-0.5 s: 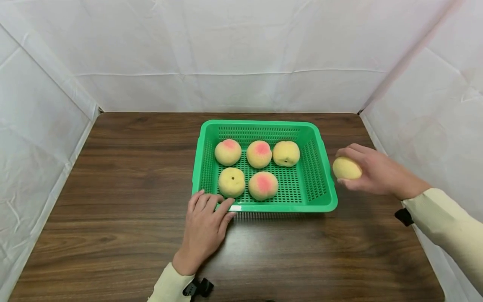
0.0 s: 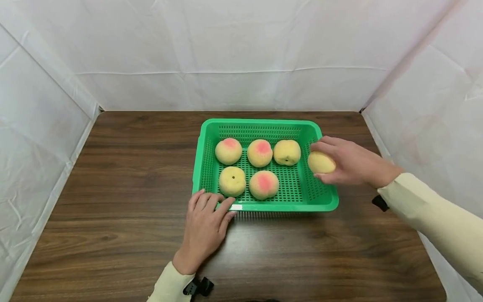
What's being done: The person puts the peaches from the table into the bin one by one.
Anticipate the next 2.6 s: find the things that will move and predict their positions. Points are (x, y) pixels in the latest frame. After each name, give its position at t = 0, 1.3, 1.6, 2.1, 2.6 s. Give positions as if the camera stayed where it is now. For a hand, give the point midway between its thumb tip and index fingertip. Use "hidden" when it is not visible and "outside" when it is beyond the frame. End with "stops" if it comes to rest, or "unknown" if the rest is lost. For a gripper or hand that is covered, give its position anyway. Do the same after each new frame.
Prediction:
yellow peach: (321, 163) (292, 179) (293, 183) stops
right hand: (313, 165) (286, 186) stops

